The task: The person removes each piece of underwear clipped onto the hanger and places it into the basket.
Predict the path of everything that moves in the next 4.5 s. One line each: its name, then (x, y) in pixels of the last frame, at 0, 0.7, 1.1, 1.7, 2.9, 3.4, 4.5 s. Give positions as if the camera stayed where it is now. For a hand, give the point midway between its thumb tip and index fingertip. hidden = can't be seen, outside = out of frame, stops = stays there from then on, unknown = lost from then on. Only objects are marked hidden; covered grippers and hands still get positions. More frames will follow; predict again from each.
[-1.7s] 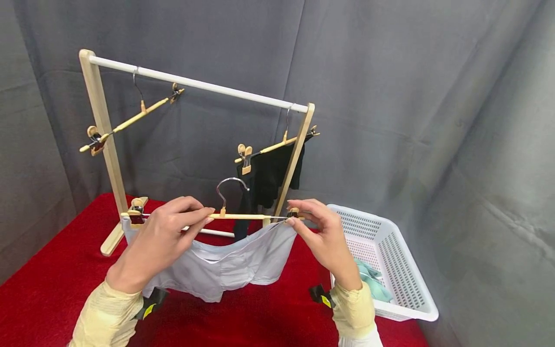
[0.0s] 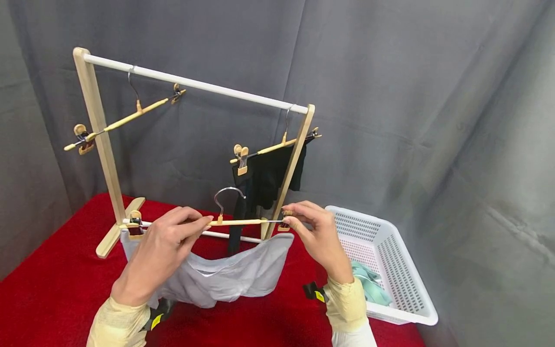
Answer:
wooden clip hanger: (220, 223) (222, 223) (225, 225) (230, 228) (243, 232) (253, 229) (260, 228)
light gray underwear: (213, 278) (204, 289) (206, 291) (208, 294) (211, 294) (216, 292) (206, 288)
left hand: (214, 226) (217, 226) (220, 227) (223, 230) (236, 235) (237, 236) (202, 222)
right hand: (285, 215) (286, 213) (288, 214) (269, 223) (248, 230) (256, 229) (264, 227)

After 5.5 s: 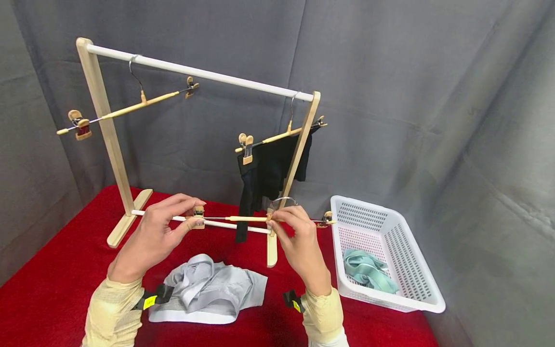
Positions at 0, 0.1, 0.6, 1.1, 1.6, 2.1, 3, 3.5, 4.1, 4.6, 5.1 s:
wooden clip hanger: (267, 219) (267, 219) (267, 219) (262, 222) (257, 224) (249, 226) (231, 225) (218, 219) (222, 221) stops
light gray underwear: (210, 290) (210, 290) (210, 290) (210, 290) (210, 290) (210, 290) (210, 290) (210, 290) (210, 290) (190, 292) (188, 293)
left hand: (210, 215) (210, 214) (210, 209) (225, 215) (240, 227) (246, 230) (230, 227) (218, 223) stops
right hand: (270, 219) (270, 219) (269, 219) (264, 222) (261, 224) (254, 228) (247, 231) (223, 281) (216, 282) (211, 291) (218, 288)

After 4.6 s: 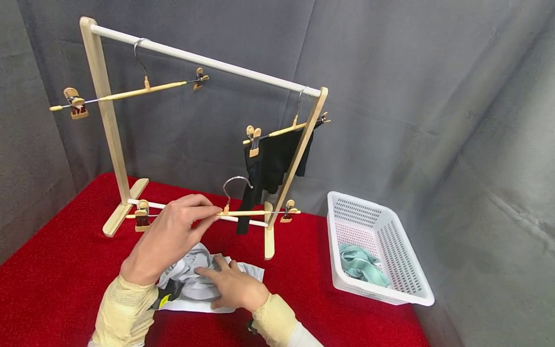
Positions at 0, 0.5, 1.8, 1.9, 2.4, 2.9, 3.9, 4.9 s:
wooden clip hanger: (226, 213) (227, 214) (213, 205) stops
light gray underwear: (198, 281) (195, 283) (239, 271) (249, 266) (287, 245) (323, 229) (368, 239) (364, 248)
left hand: (224, 218) (224, 218) (213, 209) stops
right hand: (210, 282) (216, 279) (257, 256) (265, 251) (301, 237) (336, 226) (382, 233) (371, 243)

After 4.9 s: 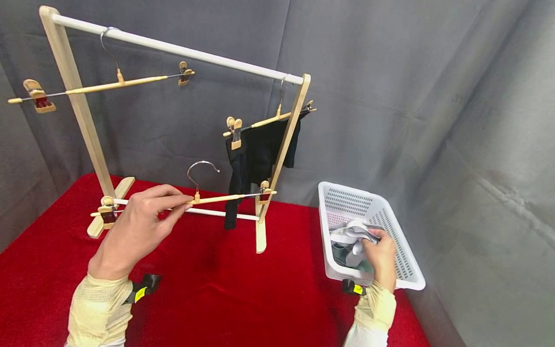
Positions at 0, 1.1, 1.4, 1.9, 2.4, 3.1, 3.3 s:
wooden clip hanger: (197, 200) (194, 200) (194, 200) (188, 200) (183, 203) (172, 201) hidden
light gray underwear: (354, 238) (348, 244) (345, 247) (345, 247) hidden hidden hidden
left hand: (197, 205) (194, 204) (193, 204) (187, 205) (181, 207) (170, 206) unknown
right hand: (363, 233) (348, 247) (352, 244) (334, 205) (315, 126) (303, 88) unknown

